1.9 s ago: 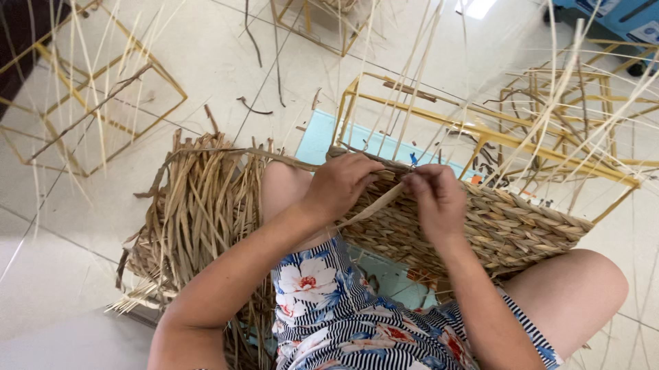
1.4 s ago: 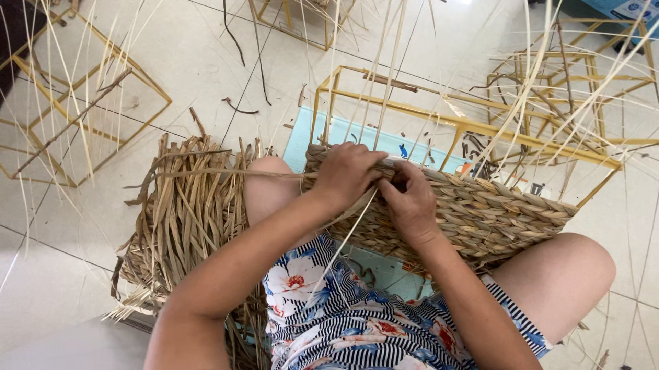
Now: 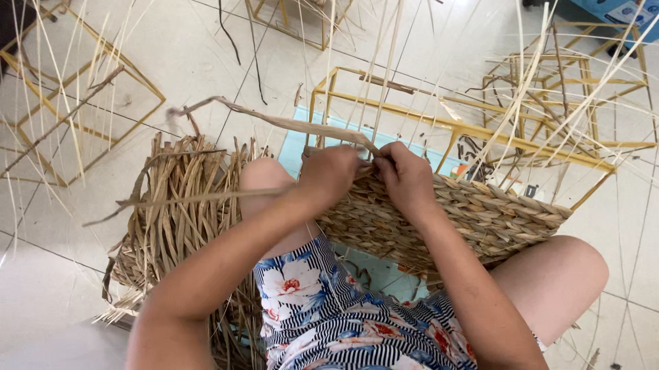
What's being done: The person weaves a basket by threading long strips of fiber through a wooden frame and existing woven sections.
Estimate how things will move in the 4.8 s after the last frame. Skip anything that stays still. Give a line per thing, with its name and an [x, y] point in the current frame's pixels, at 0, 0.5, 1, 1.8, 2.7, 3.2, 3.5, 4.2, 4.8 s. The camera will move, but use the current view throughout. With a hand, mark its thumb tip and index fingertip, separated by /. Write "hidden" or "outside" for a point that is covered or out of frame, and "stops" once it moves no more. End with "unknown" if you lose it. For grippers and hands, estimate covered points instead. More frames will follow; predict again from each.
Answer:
shorter kinked fiber strip: [283, 121] [261, 119] [265, 156] hidden [323, 197] [329, 187] [333, 181] [314, 155] [295, 128]
long tapered fiber strip: [211, 195] [279, 190] [337, 186] [262, 148] [242, 85] [203, 73] [253, 77] [237, 161] [201, 166]
left hand: [363, 153]/[368, 146] [354, 152]/[365, 153] [329, 147]/[334, 145] [350, 162]/[350, 158] [344, 150]/[351, 139] [341, 141]/[351, 143] [339, 154]/[340, 146] [320, 149]/[336, 145] [282, 130]/[279, 119]
right hand: [379, 159]/[383, 156] [368, 156]/[371, 152] [369, 150]/[371, 147] [373, 150]/[375, 145] [360, 158]/[365, 150] [351, 152]/[352, 142] [356, 154]/[358, 149] [360, 149]/[363, 144] [342, 155]/[348, 148]

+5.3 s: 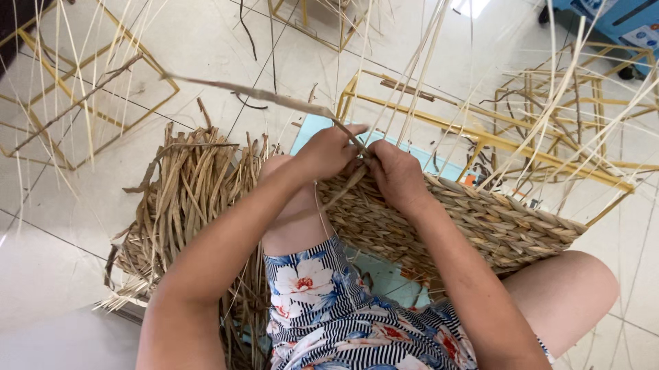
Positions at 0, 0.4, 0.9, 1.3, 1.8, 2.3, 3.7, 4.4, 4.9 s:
shorter kinked fiber strip: [273, 99] [264, 111] [275, 140] [275, 152] [275, 167] [260, 182] hidden [288, 79] [347, 92]
long tapered fiber strip: [335, 197] [344, 184] [356, 167] [257, 135] [324, 83] [279, 123] [326, 149] [325, 153] [324, 154]
left hand: [357, 148]/[363, 136] [356, 153]/[366, 156] [347, 158]/[348, 151] [340, 141]/[338, 138] [345, 148]/[350, 137] [353, 147]/[362, 143] [325, 143]/[320, 141] [336, 128]/[338, 131] [336, 124]/[344, 119]
right hand: [371, 162]/[373, 153] [362, 156]/[367, 145] [372, 144]/[370, 142] [371, 144]/[384, 139] [360, 150]/[367, 144] [353, 142]/[358, 136] [342, 151]/[350, 137] [351, 140]/[356, 136] [343, 140]/[345, 142]

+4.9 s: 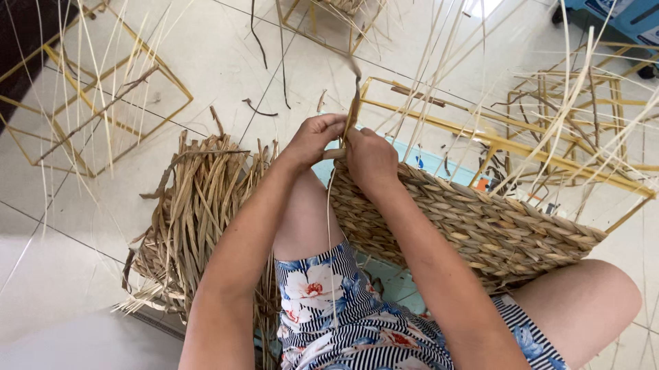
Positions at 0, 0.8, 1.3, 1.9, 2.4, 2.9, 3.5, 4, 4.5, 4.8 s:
shorter kinked fiber strip: [354, 92] [315, 114] [278, 115] [358, 164] [363, 212] [328, 209] [357, 127] [436, 136] [383, 110] [394, 152]
long tapered fiber strip: [332, 154] [323, 155] [315, 154] [310, 153] [241, 69] [346, 99] [337, 170] [349, 208] [369, 218] [368, 216]
left hand: [343, 125]/[351, 119] [310, 119]/[316, 115] [233, 105]/[251, 102] [326, 161]/[330, 157] [331, 137]/[328, 129] [337, 131]/[349, 134] [344, 133]/[347, 135] [357, 140]/[355, 137] [352, 139]/[349, 136] [361, 144]/[357, 142]
right hand: [350, 140]/[352, 142] [349, 145]/[350, 137] [350, 144]/[350, 133] [352, 157]/[355, 150] [354, 172]/[352, 159] [358, 138]/[354, 125] [339, 210]/[326, 180] [372, 250]/[354, 223] [354, 167]/[351, 152] [402, 156]/[405, 143]

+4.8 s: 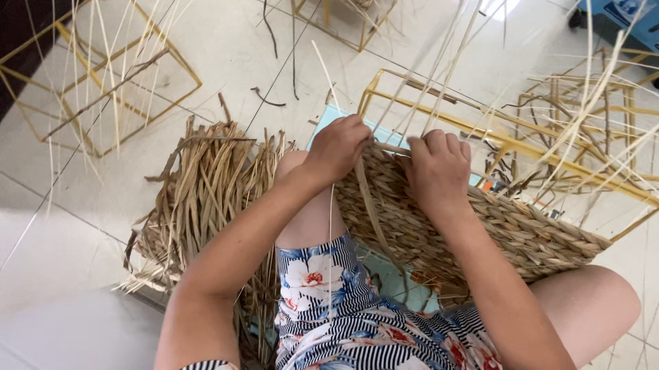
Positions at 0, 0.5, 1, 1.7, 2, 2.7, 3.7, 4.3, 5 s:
partly woven basket on yellow frame: [474, 195] [471, 186] [465, 192] [464, 184] [462, 186] [461, 193] [461, 193] [461, 193] [474, 192]
shorter kinked fiber strip: [402, 152] [428, 172] [428, 172] [428, 172] [428, 172] [428, 172] [428, 172] hidden hidden
long flat tan fiber strip: hidden hidden hidden hidden [178, 222] [194, 141] [393, 222] [429, 223] [510, 238]
left hand: [368, 143]/[365, 140] [308, 109]/[311, 107] [238, 210]/[236, 205] [196, 212]/[183, 209] [197, 210]/[185, 205] [295, 220]/[297, 218] [215, 176]/[216, 177] [382, 197]/[384, 194] [359, 159]/[359, 152]
right hand: [410, 157]/[414, 144] [478, 199]/[479, 192] [568, 228]/[577, 223] [530, 224]/[538, 217] [508, 222]/[514, 214] [324, 273]/[316, 243] [548, 285]/[549, 261] [418, 231]/[420, 199] [377, 156]/[379, 141]

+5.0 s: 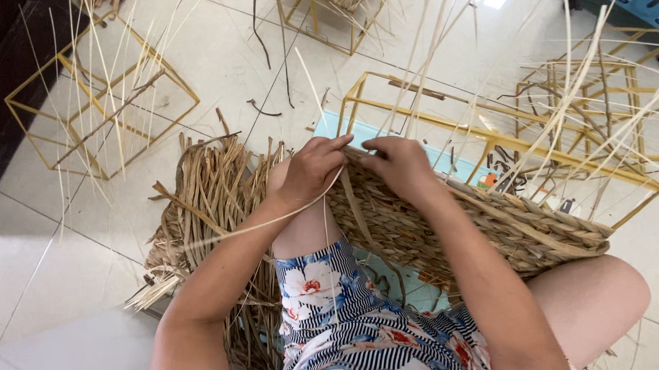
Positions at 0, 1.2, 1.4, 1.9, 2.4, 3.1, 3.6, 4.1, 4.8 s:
partly woven basket on yellow frame: [468, 188] [470, 191] [472, 192] [466, 189] [467, 190] [454, 189] [456, 192] stops
long tapered fiber strip: [357, 216] [431, 180] [461, 132] [395, 150] [395, 177] [406, 187] [415, 194] [419, 203] [420, 204]
long flat tan fiber strip: [505, 234] [523, 246] [517, 248] [500, 236] [511, 242] [496, 180] [494, 189] [528, 204] [571, 239]
left hand: [345, 166]/[345, 159] [363, 149]/[361, 142] [360, 147]/[358, 140] [364, 141]/[359, 139] [367, 142]/[360, 145] [373, 150]/[371, 146] [368, 155]/[367, 148] [382, 155]/[373, 149] [380, 149]/[374, 146]
right hand: [364, 161]/[365, 145] [414, 136]/[399, 133] [371, 153]/[375, 146] [385, 184]/[404, 129] [424, 166]/[427, 168] [409, 174]/[410, 172] [408, 126]/[404, 139] [476, 189]/[490, 152] [496, 222]/[502, 213]

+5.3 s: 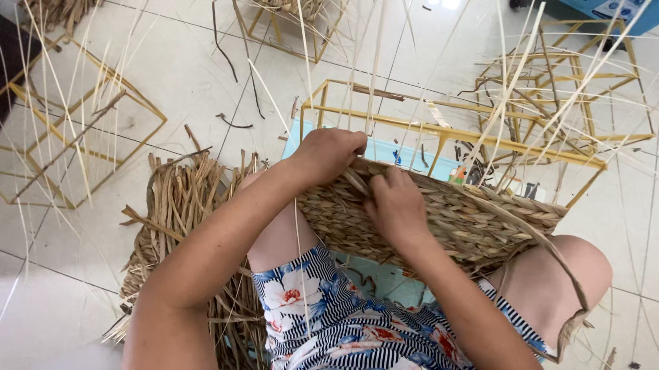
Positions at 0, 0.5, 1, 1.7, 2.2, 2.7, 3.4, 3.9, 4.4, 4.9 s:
shorter kinked fiber strip: [356, 183] [401, 135] [398, 150] [394, 171] [403, 187] [411, 203] [397, 196] hidden hidden hidden
long tapered fiber strip: [394, 200] [394, 207] [395, 214] hidden hidden [417, 187] [405, 183] [470, 155] [416, 153] [412, 170]
long flat tan fiber strip: [510, 218] hidden hidden [451, 286] [434, 255] [493, 193] [519, 216] [523, 217] [518, 223] [525, 231]
left hand: [350, 155]/[355, 150] [359, 160]/[363, 152] [364, 155]/[366, 149] [371, 162]/[375, 157] [368, 171]/[369, 163] [374, 155]/[377, 151] [379, 160]/[376, 155] [387, 168]/[386, 162] [380, 171]/[381, 165] [383, 166]/[387, 164]
right hand: [368, 198]/[377, 182] [384, 158]/[370, 159] [379, 189]/[380, 149] [394, 195]/[402, 183] [394, 162]/[385, 143] [484, 218]/[462, 199] [416, 192]/[421, 186] [416, 182]/[418, 171] [412, 167]/[396, 175] [427, 183]/[433, 169]

